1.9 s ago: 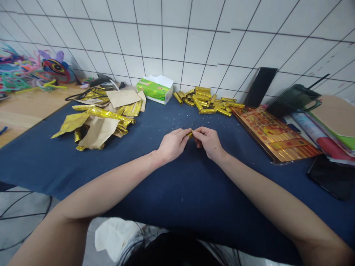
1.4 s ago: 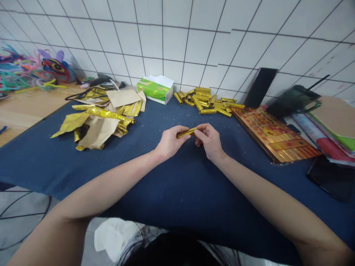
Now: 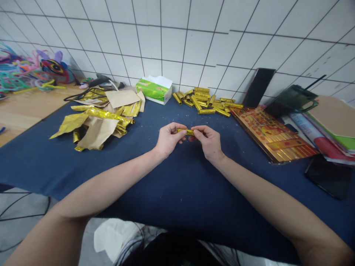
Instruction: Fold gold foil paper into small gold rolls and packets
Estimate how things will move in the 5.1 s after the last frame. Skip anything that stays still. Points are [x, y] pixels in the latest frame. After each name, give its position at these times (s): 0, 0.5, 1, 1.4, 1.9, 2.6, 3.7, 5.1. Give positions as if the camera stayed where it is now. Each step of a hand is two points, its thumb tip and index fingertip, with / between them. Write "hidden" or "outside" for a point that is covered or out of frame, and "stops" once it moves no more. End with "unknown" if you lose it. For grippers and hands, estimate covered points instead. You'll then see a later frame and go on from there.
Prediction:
left hand: [188, 131]/[186, 129] [189, 132]/[185, 129] [190, 132]/[187, 127] [189, 132]/[186, 130] [189, 132]/[186, 133] [186, 130]/[184, 132] [181, 125]/[180, 128] [186, 132]/[184, 128]

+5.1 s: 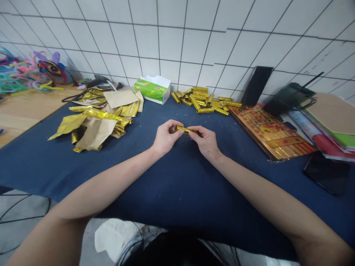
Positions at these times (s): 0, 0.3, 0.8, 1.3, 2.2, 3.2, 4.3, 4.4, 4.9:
left hand: [185, 131]/[183, 128] [186, 132]/[184, 126] [186, 136]/[187, 130] [174, 121]/[171, 119] [184, 131]/[182, 132] [176, 126]/[176, 128] [184, 132]/[184, 131] [184, 133]/[185, 132] [181, 129]/[180, 130]

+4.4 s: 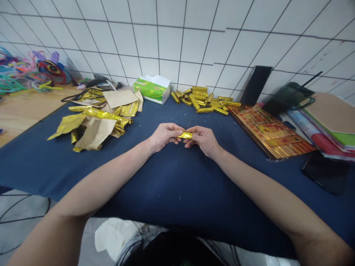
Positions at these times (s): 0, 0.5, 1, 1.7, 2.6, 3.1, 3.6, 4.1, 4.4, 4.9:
small gold foil roll: [185, 135] [182, 131] [183, 131] [185, 130] [186, 129] [187, 126] stops
left hand: [183, 133]/[184, 132] [181, 128]/[180, 129] [181, 127]/[182, 129] [183, 131]/[184, 129] [178, 131]/[181, 126] [180, 128]/[181, 122] [178, 124]/[174, 123] [179, 124]/[175, 126] stops
right hand: [188, 136]/[186, 133] [192, 131]/[191, 129] [188, 133]/[185, 134] [189, 132]/[186, 134] [195, 125]/[192, 129] [195, 125]/[193, 128] stops

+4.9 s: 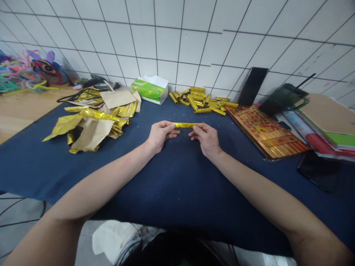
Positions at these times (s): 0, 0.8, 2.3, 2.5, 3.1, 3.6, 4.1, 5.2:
small gold foil roll: [185, 125] [184, 125] [182, 131] [183, 131] [186, 123] [210, 95] [202, 101] [202, 101]
left hand: [176, 125]/[173, 127] [174, 123]/[172, 127] [175, 125]/[174, 126] [176, 125]/[176, 127] [172, 119]/[173, 124] [177, 126]/[177, 129] [178, 128]/[178, 130] [144, 109]/[134, 108]
right hand: [194, 126]/[193, 127] [192, 127]/[192, 128] [189, 132]/[186, 129] [189, 132]/[186, 129] [194, 127]/[193, 126] [211, 103]/[213, 99] [191, 114]/[190, 118] [181, 122]/[182, 129]

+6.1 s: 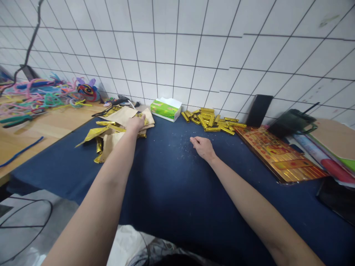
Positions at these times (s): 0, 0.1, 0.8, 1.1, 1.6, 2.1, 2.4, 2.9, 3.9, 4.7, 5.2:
gold foil sheet with tan backing: [127, 113] [126, 113] [197, 151] [195, 154] [203, 159] [202, 162] [204, 161] [202, 159] [200, 161] stops
right hand: [191, 138]/[192, 147] [191, 138]/[192, 146] [218, 132]/[213, 135] [211, 167]/[207, 163] [210, 174]/[210, 178] [210, 176]/[210, 179] [209, 176]/[206, 177] [211, 168]/[210, 171] [210, 168]/[206, 165] [210, 169]/[204, 167] [210, 169]/[206, 168]

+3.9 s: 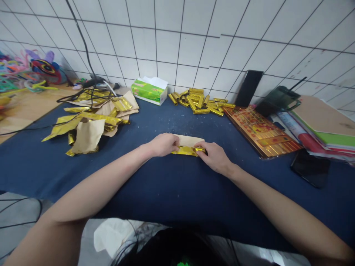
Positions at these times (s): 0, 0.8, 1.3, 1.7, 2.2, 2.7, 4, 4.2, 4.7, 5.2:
gold foil sheet with tan backing: [187, 145] [186, 145] [187, 145] [187, 144] [188, 145] [192, 144] [193, 145] [188, 151] [186, 151] [183, 161]
left hand: [176, 149]/[176, 150] [200, 193]/[193, 157] [198, 188]/[190, 156] [198, 187]/[193, 155] [198, 183]/[191, 152] [185, 154]/[189, 148] [188, 156]/[182, 140] [185, 153]/[183, 139] [181, 154]/[178, 132] [180, 156]/[181, 141]
right hand: [199, 151]/[194, 148] [198, 151]/[193, 150] [199, 151]/[195, 151] [192, 165]/[188, 153] [192, 174]/[194, 157] [186, 181]/[186, 165] [181, 198]/[178, 174] [182, 202]/[174, 183] [201, 151]/[191, 149] [188, 166]/[187, 168]

